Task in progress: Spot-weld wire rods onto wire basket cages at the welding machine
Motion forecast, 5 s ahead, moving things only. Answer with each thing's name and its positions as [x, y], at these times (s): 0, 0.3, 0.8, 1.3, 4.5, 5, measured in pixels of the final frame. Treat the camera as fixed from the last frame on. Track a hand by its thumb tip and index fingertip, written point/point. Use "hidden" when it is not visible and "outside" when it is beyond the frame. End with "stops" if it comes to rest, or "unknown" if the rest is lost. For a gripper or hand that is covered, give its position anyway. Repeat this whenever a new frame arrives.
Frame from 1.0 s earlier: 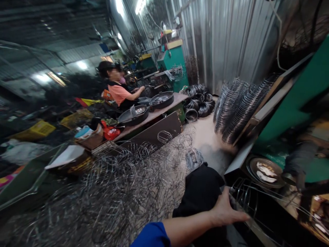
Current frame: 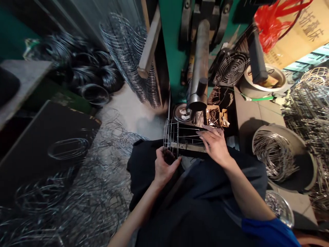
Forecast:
wire basket cage: [181, 137] [178, 135] [174, 129] [174, 126] [175, 141] [174, 143]
left hand: [179, 157]/[167, 149] [177, 155]/[165, 147] [174, 152]/[161, 143] [173, 147]/[160, 139] [172, 148]/[168, 152] [174, 153]/[169, 148]
right hand: [202, 137]/[195, 134] [198, 135]/[192, 132] [195, 131]/[190, 130] [193, 128]/[189, 127] [276, 154]/[276, 157] [261, 154]/[262, 155]

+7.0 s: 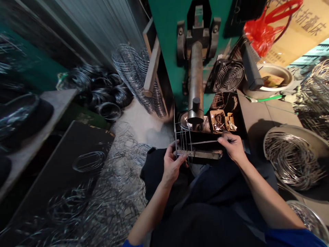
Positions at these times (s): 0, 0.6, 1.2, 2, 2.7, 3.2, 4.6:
wire basket cage: [188, 145] [190, 138] [190, 130] [191, 127] [190, 134] [189, 134] [190, 140]
thin wire rod: [207, 142] [206, 136] [207, 132] [208, 131] hidden hidden hidden
thin wire rod: hidden hidden hidden hidden hidden [307, 153] [206, 138]
left hand: [187, 154]/[178, 142] [187, 145]/[179, 135] [188, 139]/[180, 130] [188, 134]/[181, 128] [192, 136]/[183, 131] [192, 137]/[183, 134] [187, 152]/[179, 143]
right hand: [218, 138]/[229, 146] [218, 133]/[230, 140] [218, 128]/[228, 136] [219, 125]/[228, 133] [285, 158]/[290, 158] [309, 154]/[307, 156] [218, 133]/[226, 142]

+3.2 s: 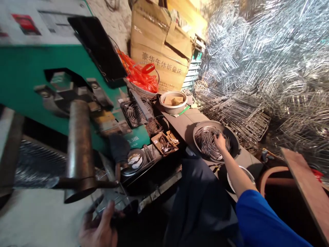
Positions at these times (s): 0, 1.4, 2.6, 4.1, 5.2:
wire basket cage: [113, 196] [117, 203] [117, 198] [140, 246] [121, 199]
thin wire rod: [215, 136] [139, 182] [140, 179] hidden hidden
left hand: [116, 199]/[106, 202] [111, 228]/[105, 219] [110, 220]/[105, 213] outside [115, 229]/[108, 211]
right hand: [215, 136]/[216, 137] [145, 172]/[159, 171] [143, 166]/[160, 162] [165, 196]/[165, 191] [142, 167]/[156, 165]

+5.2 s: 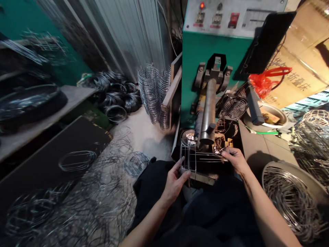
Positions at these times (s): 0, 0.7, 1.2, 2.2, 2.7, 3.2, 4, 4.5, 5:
wire basket cage: [195, 158] [198, 157] [198, 157] [197, 151] [198, 151] [200, 192] [202, 208] [202, 201] [203, 205]
left hand: [190, 171]/[184, 157] [194, 168]/[188, 155] [194, 167]/[189, 155] [193, 158]/[188, 148] [194, 156]/[190, 147] [184, 205]/[190, 198] [191, 165]/[193, 167] [189, 155]/[190, 158] [188, 153]/[190, 157]
right hand: [221, 152]/[228, 160] [222, 150]/[231, 158] [224, 149]/[231, 154] [218, 147]/[223, 156] [220, 147]/[224, 155] [230, 168]/[228, 164] [212, 170]/[207, 164] [211, 159]/[206, 155] [213, 157]/[207, 153]

